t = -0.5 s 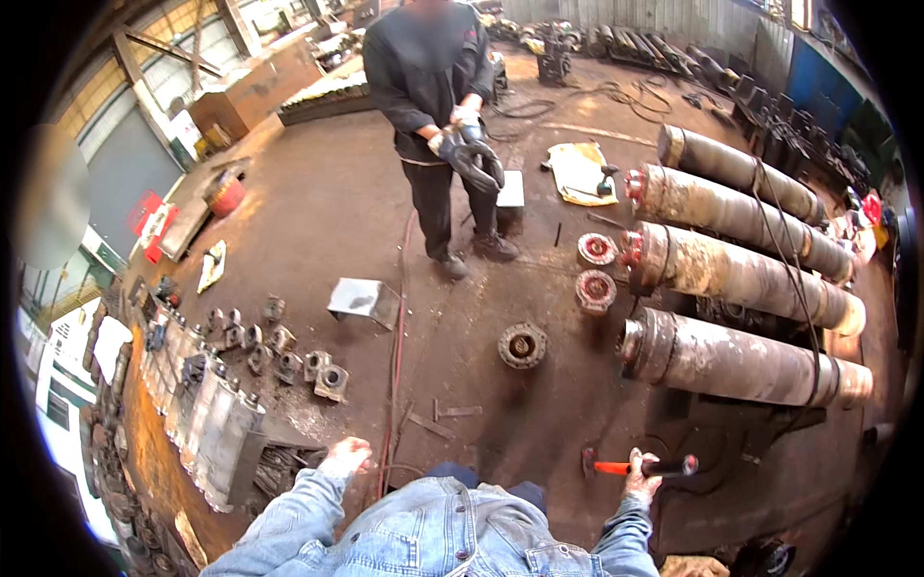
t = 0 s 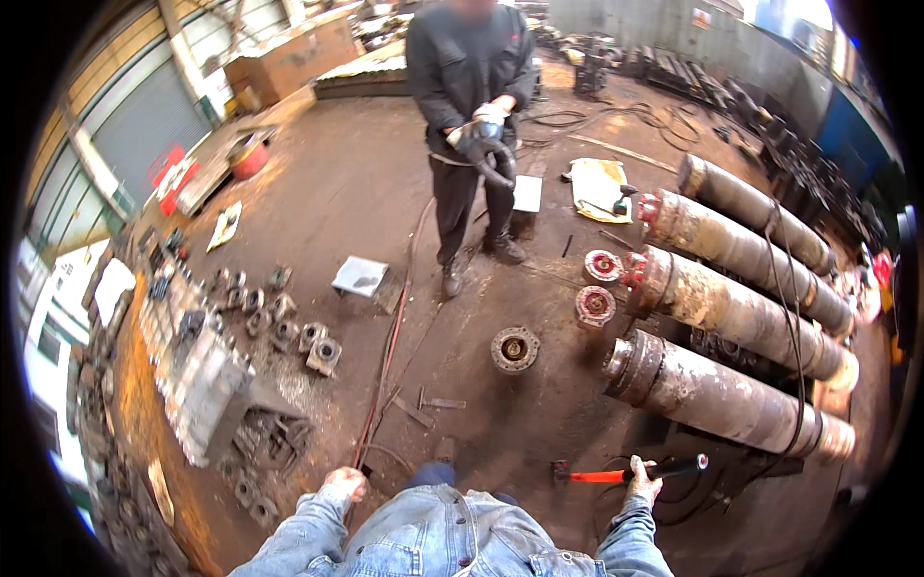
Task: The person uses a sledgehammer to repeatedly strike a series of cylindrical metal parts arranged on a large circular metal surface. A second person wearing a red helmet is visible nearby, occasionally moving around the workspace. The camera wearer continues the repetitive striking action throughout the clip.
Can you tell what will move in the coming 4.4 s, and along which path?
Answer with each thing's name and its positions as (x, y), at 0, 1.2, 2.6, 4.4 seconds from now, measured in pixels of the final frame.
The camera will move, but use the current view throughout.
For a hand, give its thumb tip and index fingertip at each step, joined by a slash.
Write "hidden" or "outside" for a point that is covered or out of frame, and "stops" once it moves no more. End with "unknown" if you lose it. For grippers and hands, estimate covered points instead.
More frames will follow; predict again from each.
sledgehammer with orange and black handle: (612, 475) (587, 480) hidden (460, 388)
left hand: (356, 480)/(356, 478) (315, 480)/(316, 479) (285, 337)/(286, 342) (279, 238)/(282, 243)
right hand: (636, 461)/(645, 465) (607, 471)/(612, 476) (359, 238)/(370, 240) (289, 157)/(292, 159)

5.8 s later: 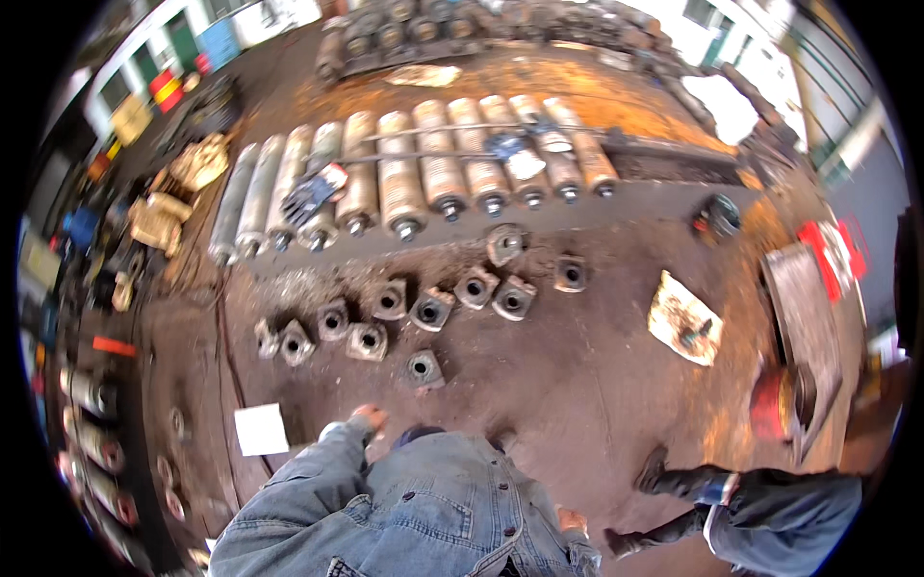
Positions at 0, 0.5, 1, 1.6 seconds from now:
left hand: (383, 416)/(381, 418) (350, 472)/(352, 469) (338, 491)/(335, 489) (411, 391)/(408, 386)
right hand: (560, 508)/(563, 514) (565, 389)/(569, 394) (507, 408)/(519, 403) (614, 440)/(613, 450)

